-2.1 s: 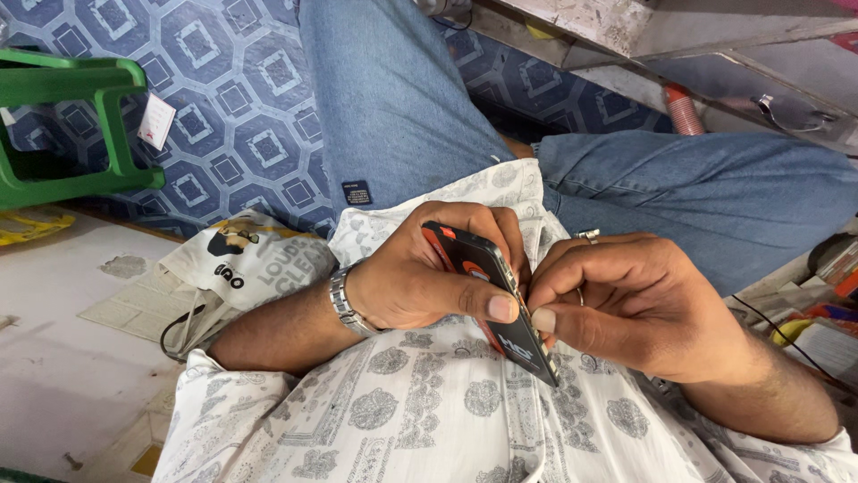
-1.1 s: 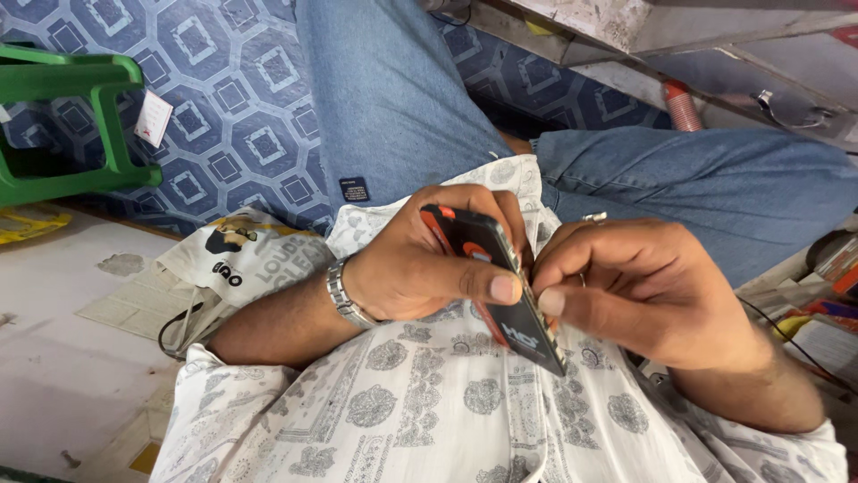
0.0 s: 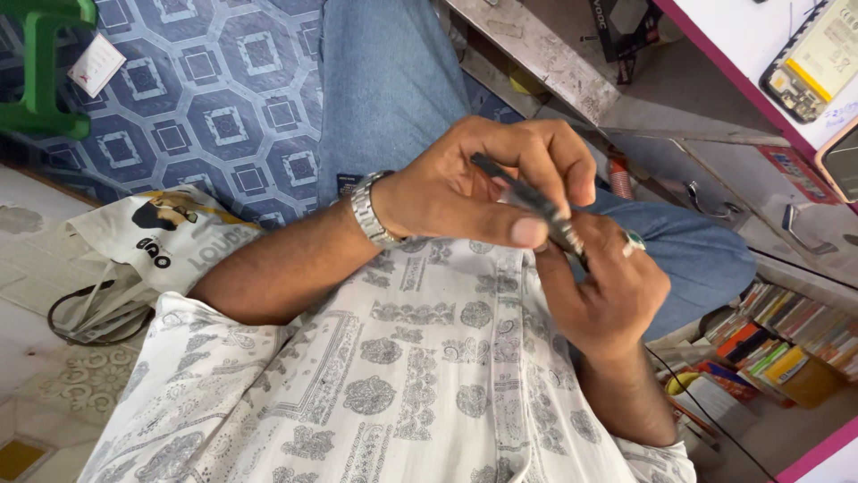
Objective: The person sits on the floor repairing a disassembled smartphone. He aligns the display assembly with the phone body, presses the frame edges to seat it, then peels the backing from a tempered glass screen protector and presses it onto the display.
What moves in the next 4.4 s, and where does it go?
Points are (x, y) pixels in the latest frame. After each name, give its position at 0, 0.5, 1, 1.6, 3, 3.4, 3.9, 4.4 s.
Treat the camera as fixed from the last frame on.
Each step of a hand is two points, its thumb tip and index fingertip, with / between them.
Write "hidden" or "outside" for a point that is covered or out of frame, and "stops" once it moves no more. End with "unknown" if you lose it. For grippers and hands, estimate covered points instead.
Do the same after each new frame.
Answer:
backless smartphone with black and red screen film: (534, 207) (521, 176) (520, 263) (522, 267) (518, 320) (519, 338) (531, 346) (532, 336)
left hand: (531, 233)/(551, 200) (558, 215)/(559, 138) (524, 290)/(580, 226) (529, 303)/(551, 272) (509, 361)/(574, 316) (515, 376)/(569, 351) (522, 383)/(590, 336) (533, 374)/(586, 332)
right hand: (543, 237)/(560, 226) (525, 228)/(538, 186) (557, 251)/(562, 240) (558, 271)/(570, 254) (544, 334)/(600, 326) (574, 345)/(612, 322) (576, 357)/(602, 341) (635, 365)/(654, 309)

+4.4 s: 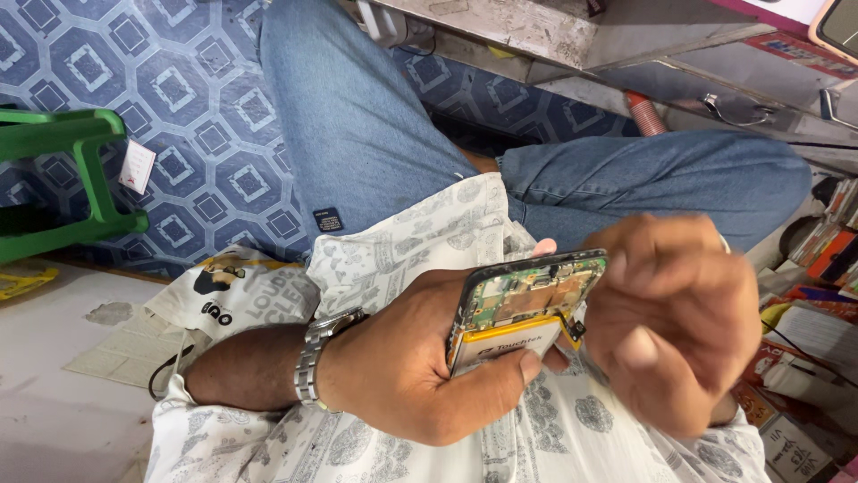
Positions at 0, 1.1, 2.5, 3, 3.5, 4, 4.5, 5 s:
backless smartphone with black and red screen film: (513, 329) (532, 309) (524, 298) (524, 298) (520, 295) (518, 294) (512, 287) (519, 284)
left hand: (520, 368)/(572, 311) (525, 350)/(561, 280) (508, 329)/(542, 272) (511, 325)/(536, 291) (510, 325)/(524, 299) (514, 327)/(536, 296) (511, 323)/(559, 265) (515, 317)/(545, 270)
right hand: (623, 338)/(634, 271) (564, 309)/(582, 229) (554, 294)/(564, 230) (555, 292)/(557, 231) (554, 288)/(555, 229) (549, 284)/(555, 228) (554, 281)/(552, 205) (549, 282)/(549, 224)

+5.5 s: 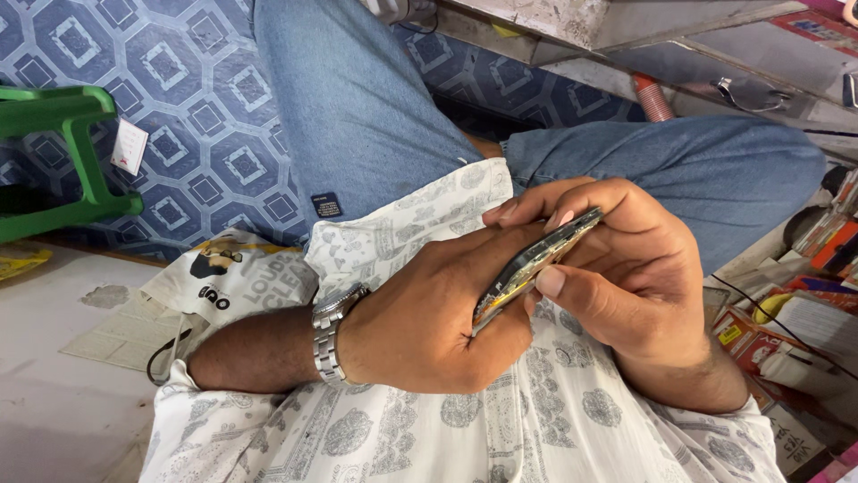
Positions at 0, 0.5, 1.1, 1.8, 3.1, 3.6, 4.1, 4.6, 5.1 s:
backless smartphone with black and red screen film: (530, 274) (527, 274) (522, 277) (522, 291) (523, 294) (516, 284) (523, 296) (523, 288) (514, 279)
left hand: (517, 307)/(557, 245) (512, 305)/(551, 255) (513, 313)/(547, 266) (520, 328)/(562, 285) (517, 332)/(557, 291) (517, 325)/(558, 284) (518, 335)/(546, 307) (520, 331)/(555, 297) (507, 323)/(567, 261)
right hand: (546, 275)/(557, 234) (545, 273)/(553, 234) (544, 275)/(548, 223) (549, 297)/(547, 238) (546, 300)/(546, 259) (575, 291)/(561, 216) (555, 275)/(547, 236) (563, 266)/(574, 210) (561, 344)/(595, 283)

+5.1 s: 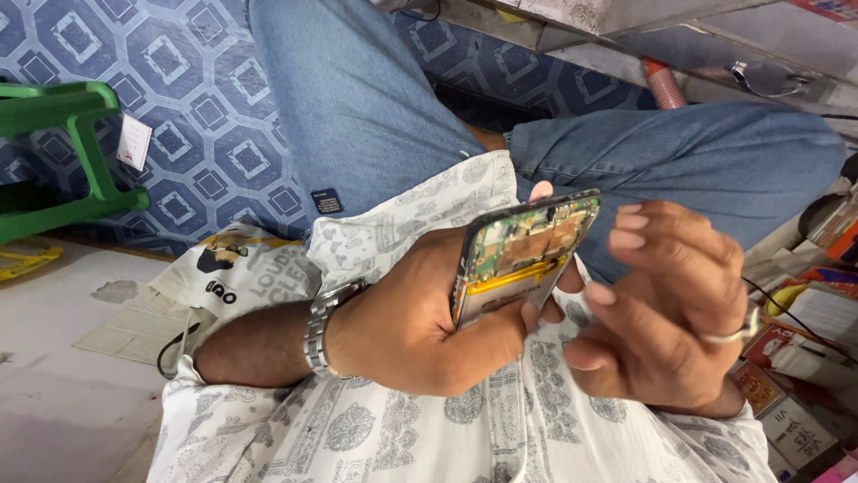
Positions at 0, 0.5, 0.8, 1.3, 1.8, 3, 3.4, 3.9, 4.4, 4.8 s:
backless smartphone with black and red screen film: (517, 276) (547, 292) (580, 309) (634, 319) (643, 315) (453, 184) (558, 263) (654, 430) (646, 438) (638, 435)
left hand: (510, 320)/(572, 257) (533, 338)/(578, 234) (543, 357)/(596, 252) (579, 379)/(619, 260) (571, 388)/(615, 259) (473, 203)/(490, 124) (521, 381)/(533, 162) (516, 399)/(540, 388) (529, 452)/(516, 429) (522, 440)/(510, 422)
right hand: (566, 342)/(600, 280) (549, 288)/(570, 305) (553, 316)/(586, 323) (586, 311)/(637, 318) (601, 306)/(614, 323) (517, 231)/(519, 205) (601, 287)/(624, 243) (705, 405)/(667, 340) (716, 420)/(670, 367) (695, 417)/(656, 367)

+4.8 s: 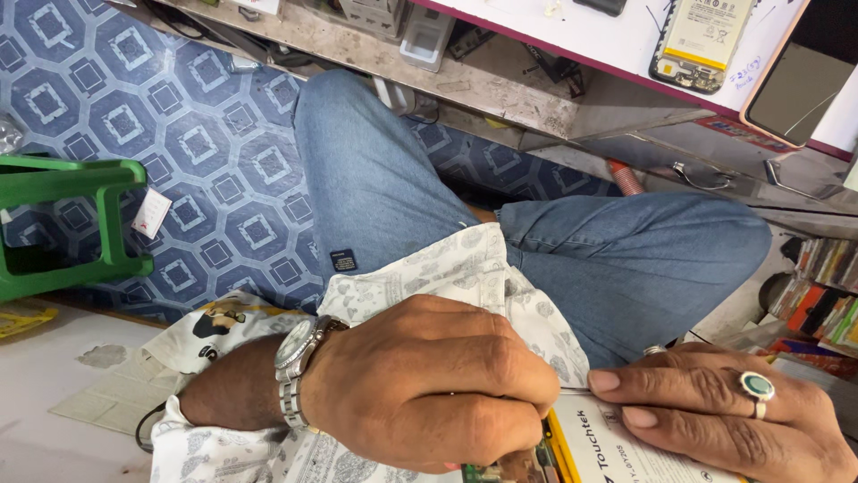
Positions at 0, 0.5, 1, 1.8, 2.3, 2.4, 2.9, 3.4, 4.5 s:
backless smartphone with black and red screen film: (617, 453) (609, 451) (605, 453) (604, 445) (603, 443) (602, 443) (603, 445) (602, 444) (595, 436)
left hand: (516, 449)/(505, 425) (503, 445)/(503, 421) (496, 455)/(503, 430) (508, 448)/(503, 428) (500, 440)/(508, 410) (500, 441)/(507, 412) (507, 440)/(512, 422) (499, 434)/(509, 412) (498, 426)/(519, 389)
right hand: (670, 450)/(632, 404) (648, 444)/(617, 412) (661, 453)/(621, 415) (661, 444)/(620, 406) (660, 443)/(621, 406) (663, 445)/(622, 407) (665, 446)/(623, 408) (673, 451)/(623, 412) (654, 439)/(614, 396)

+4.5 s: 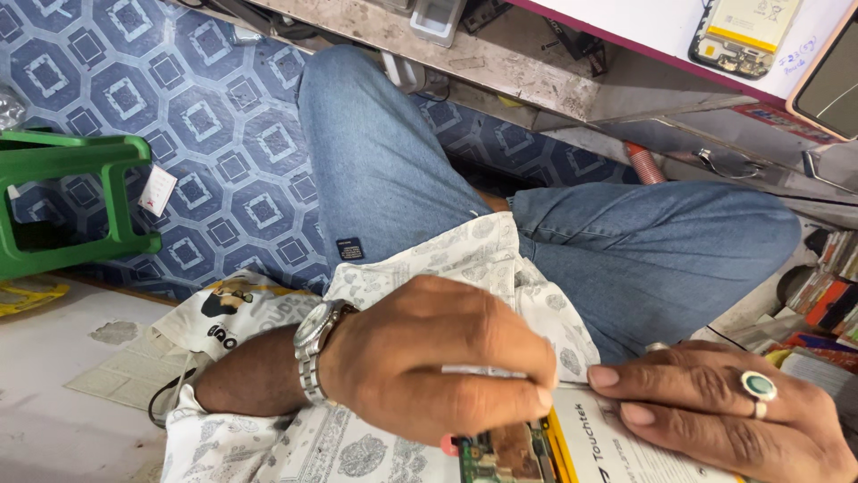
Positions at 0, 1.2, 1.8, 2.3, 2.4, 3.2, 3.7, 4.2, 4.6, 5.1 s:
backless smartphone with black and red screen film: (610, 445) (567, 410) (560, 376) (501, 323) (507, 337) (490, 367) (490, 378) (496, 390) stops
left hand: (511, 436)/(534, 401) (506, 481)/(490, 438) (513, 420)/(502, 381) (485, 322)/(478, 301) (488, 342)/(481, 317) (488, 391)/(486, 359) (491, 401)/(490, 370) (497, 418)/(490, 386) (497, 415)/(492, 382) (497, 414)/(494, 380)
right hand: (670, 446)/(629, 399) (579, 402)/(571, 350) (580, 392)/(561, 337) (575, 356)/(531, 335) (566, 352)/(528, 340) (528, 390)/(537, 368) (546, 397)/(540, 377) (546, 406)/(529, 390) (547, 409)/(526, 388) (561, 407)/(542, 389)

